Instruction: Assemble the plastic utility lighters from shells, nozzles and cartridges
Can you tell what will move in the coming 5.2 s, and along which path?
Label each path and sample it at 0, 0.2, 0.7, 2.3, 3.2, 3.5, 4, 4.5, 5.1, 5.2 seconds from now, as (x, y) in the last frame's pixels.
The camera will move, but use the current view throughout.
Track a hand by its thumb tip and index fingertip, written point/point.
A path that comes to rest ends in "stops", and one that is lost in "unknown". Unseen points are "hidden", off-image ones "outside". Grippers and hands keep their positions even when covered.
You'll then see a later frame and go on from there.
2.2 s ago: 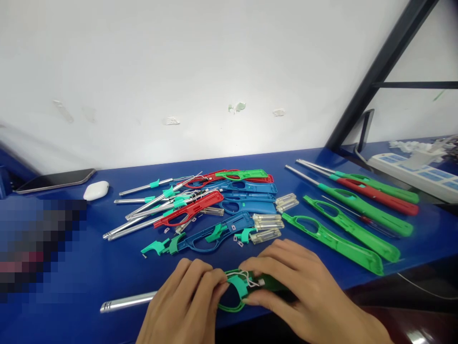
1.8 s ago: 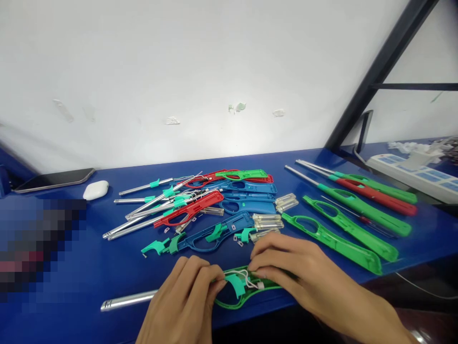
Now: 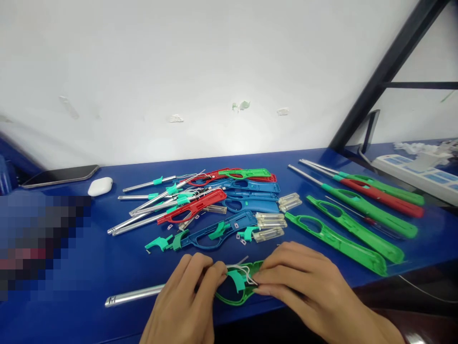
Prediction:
left hand: (203, 282)/(224, 271) (207, 278)/(225, 269) (205, 278)/(225, 273) (205, 284)/(225, 264) (211, 275)/(227, 262) (211, 275)/(226, 265) (212, 271)/(225, 273) (210, 274)/(221, 278) (204, 277)/(224, 273) (202, 278)/(223, 274)
right hand: (261, 288)/(255, 290) (262, 284)/(255, 289) (263, 280)/(252, 285) (263, 289)/(256, 284) (249, 271)/(229, 268) (252, 272)/(229, 270) (247, 279)/(227, 270) (247, 277)/(229, 277) (252, 271)/(236, 275) (256, 268)/(236, 274)

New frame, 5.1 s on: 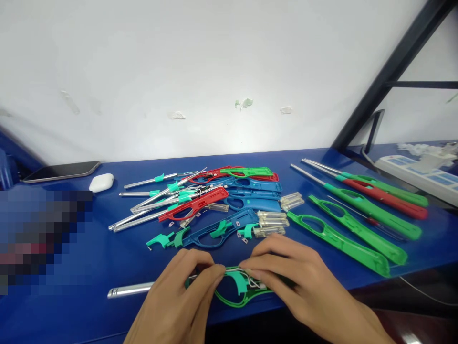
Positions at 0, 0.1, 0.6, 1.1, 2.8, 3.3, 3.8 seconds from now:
clear fuel cartridge: (293, 203) (293, 203) (293, 203) (293, 203) (293, 203) (288, 200) (324, 221)
left hand: (205, 275)/(225, 271) (203, 276)/(224, 272) (197, 278)/(213, 257) (192, 284)/(200, 276) unknown
right hand: (254, 269)/(237, 273) (257, 266)/(238, 272) (257, 268)/(240, 276) (258, 267)/(240, 275) (331, 218)/(319, 212) (290, 201)/(282, 205) (318, 231)/(306, 218)

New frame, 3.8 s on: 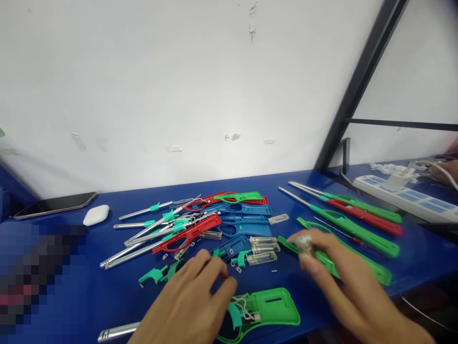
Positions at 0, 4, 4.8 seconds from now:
clear fuel cartridge: (306, 245) (206, 242) (259, 279)
left hand: (201, 291)/(230, 289) (199, 237)/(203, 257) (225, 290)/(241, 288)
right hand: (305, 254)/(292, 242) (232, 222)/(205, 223) (254, 291)/(252, 288)

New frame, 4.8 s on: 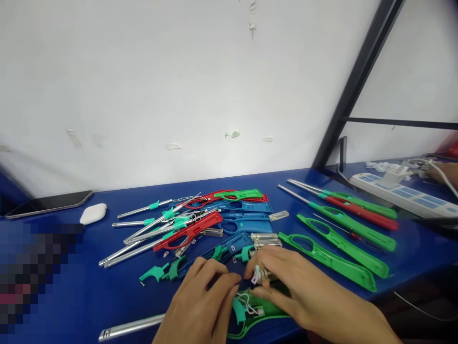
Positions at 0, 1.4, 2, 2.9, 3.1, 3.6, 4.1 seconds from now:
clear fuel cartridge: (262, 275) (266, 282) stops
left hand: (229, 286)/(245, 284) (236, 282)/(247, 290) (234, 283)/(243, 293) (236, 295)/(245, 294) (245, 302)/(246, 296) (233, 289)/(245, 292) (235, 298)/(248, 290)
right hand: (257, 287)/(255, 284) (260, 282)/(257, 293) (259, 283)/(256, 295) (258, 286)/(256, 303) (257, 287)/(255, 305) (259, 283)/(263, 305) (259, 286)/(260, 308)

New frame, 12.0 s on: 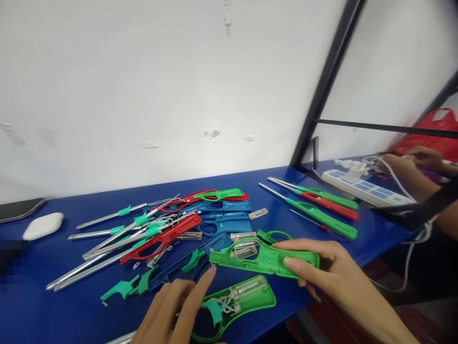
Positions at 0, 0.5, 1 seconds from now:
green plastic shell half: (266, 259) (240, 295) (226, 300)
right hand: (275, 258)/(267, 252) (261, 295)/(249, 271) (246, 308)/(234, 280)

